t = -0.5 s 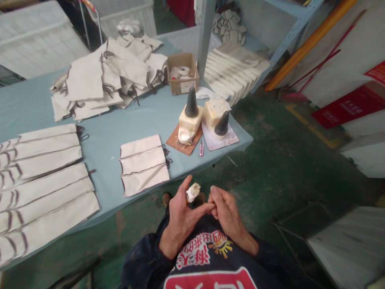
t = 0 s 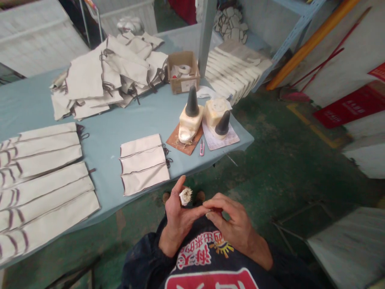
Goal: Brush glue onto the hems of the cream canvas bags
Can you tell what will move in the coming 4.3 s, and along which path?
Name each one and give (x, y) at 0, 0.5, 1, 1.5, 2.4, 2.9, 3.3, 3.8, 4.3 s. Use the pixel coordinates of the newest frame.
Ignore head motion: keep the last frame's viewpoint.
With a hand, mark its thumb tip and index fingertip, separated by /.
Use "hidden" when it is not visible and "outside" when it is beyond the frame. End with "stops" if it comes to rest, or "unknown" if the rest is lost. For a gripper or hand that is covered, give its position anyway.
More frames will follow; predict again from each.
yellow-handled glue brush: (189, 193) (187, 191) (194, 196) (186, 202) (185, 198) (189, 193) (188, 195) (189, 199) (192, 206)
right hand: (208, 212)/(204, 208) (204, 210)/(211, 215) (211, 199)/(214, 214) (213, 194)/(214, 204) (208, 185)/(210, 192) (206, 187)/(210, 201) (203, 189)/(209, 198) (202, 194)/(208, 195) (202, 199)/(203, 202)

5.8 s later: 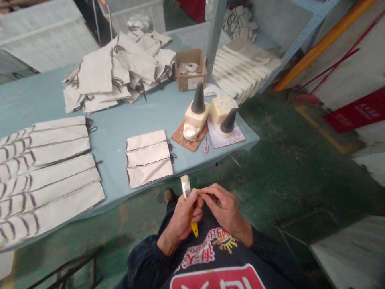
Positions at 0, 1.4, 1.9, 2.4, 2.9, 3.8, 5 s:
yellow-handled glue brush: (189, 205) (194, 200) (220, 187) (210, 183) (207, 180) (206, 186) (212, 187)
left hand: (197, 189)/(202, 199) (191, 183)/(202, 179) (200, 198)/(203, 175) (206, 209)/(214, 189) (205, 207)/(215, 187) (207, 210)/(217, 188) (204, 212)/(215, 209)
right hand: (203, 195)/(199, 194) (210, 192)/(214, 207) (205, 184)/(208, 199) (198, 189)/(199, 185) (197, 177)/(203, 188) (198, 192)/(202, 186) (204, 191)/(204, 194)

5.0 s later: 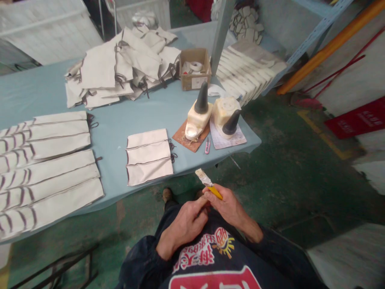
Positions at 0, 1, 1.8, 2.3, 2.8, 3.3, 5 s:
yellow-handled glue brush: (212, 189) (209, 190) (207, 195) (212, 196) (202, 191) (215, 189) (222, 186)
left hand: (204, 214)/(214, 211) (207, 215)/(216, 216) (213, 226)/(223, 229) (209, 236)/(229, 213) (213, 221)/(224, 211) (215, 206)/(217, 203) (206, 202)/(205, 186)
right hand: (205, 192)/(204, 195) (209, 199)/(213, 210) (203, 213)/(211, 209) (208, 211)/(209, 208) (197, 199)/(212, 202) (206, 194)/(216, 202) (215, 192)/(220, 202)

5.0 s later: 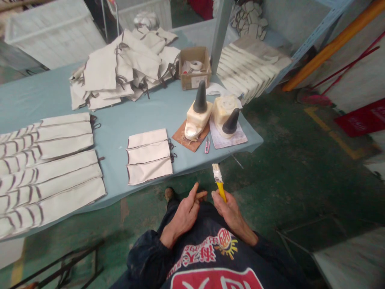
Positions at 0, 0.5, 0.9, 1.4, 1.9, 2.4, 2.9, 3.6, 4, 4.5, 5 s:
yellow-handled glue brush: (220, 186) (217, 184) (207, 186) (244, 179) (224, 186) (212, 192) (216, 194) (206, 194) (203, 192) (202, 189) (210, 183)
left hand: (203, 202)/(203, 186) (209, 207)/(218, 187) (223, 199)/(221, 182) (226, 199)/(226, 195) (217, 187)/(213, 186) (207, 187)/(206, 196) (189, 184)/(189, 196) (206, 190)/(206, 187) (204, 189)/(202, 190) (196, 189)/(196, 200) (219, 203)/(215, 218)
right hand: (213, 192)/(218, 202) (213, 187)/(212, 187) (206, 190)/(203, 188) (240, 181)/(238, 188) (223, 192)/(221, 204) (215, 190)/(213, 208) (220, 193)/(227, 214) (214, 194)/(210, 209) (210, 193)/(208, 205) (208, 194)/(207, 205) (215, 185)/(213, 197)

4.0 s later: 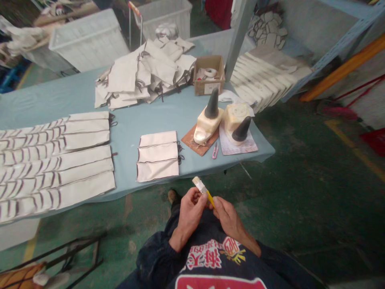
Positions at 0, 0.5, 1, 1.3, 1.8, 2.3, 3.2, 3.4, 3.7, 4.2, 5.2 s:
yellow-handled glue brush: (208, 196) (207, 193) (215, 188) (234, 188) (221, 195) (211, 193) (190, 180) (182, 176) (195, 162) (196, 147) (200, 137)
left hand: (209, 193)/(207, 194) (201, 192)/(200, 203) (223, 209)/(218, 224) (216, 203)/(212, 205) (225, 194)/(223, 200) (213, 188)/(214, 196) (183, 173)/(189, 180) (172, 167)/(180, 180) (164, 170)/(168, 187) (152, 149)/(161, 163) (171, 177)/(175, 178)
right hand: (215, 197)/(211, 210) (212, 198)/(211, 210) (220, 190)/(218, 203) (236, 189)/(236, 207) (227, 196)/(225, 212) (217, 194)/(215, 204) (200, 182)/(200, 186) (186, 177)/(188, 175) (194, 156)/(194, 162) (197, 142)/(200, 148) unknown

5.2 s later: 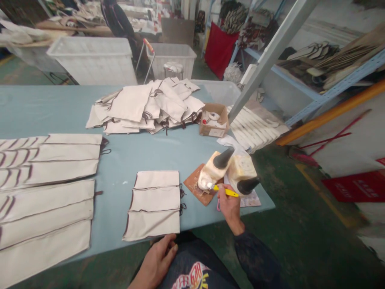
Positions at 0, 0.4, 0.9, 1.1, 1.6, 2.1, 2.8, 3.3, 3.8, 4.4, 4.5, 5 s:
yellow-handled glue brush: (213, 191) (213, 185) (219, 190) (222, 191) (218, 189) (217, 201) (218, 203) (222, 205) (230, 196) (227, 199) (229, 205) (211, 217)
left hand: (177, 245)/(180, 241) (172, 244)/(174, 240) (172, 241)/(175, 238) (174, 241)/(177, 239) (175, 242)/(178, 240) (179, 240)/(182, 239) (181, 240)/(183, 240) (182, 241)/(184, 241) (183, 239)/(183, 251) (156, 229)/(158, 246) (137, 229)/(140, 241) (131, 197)/(133, 199)

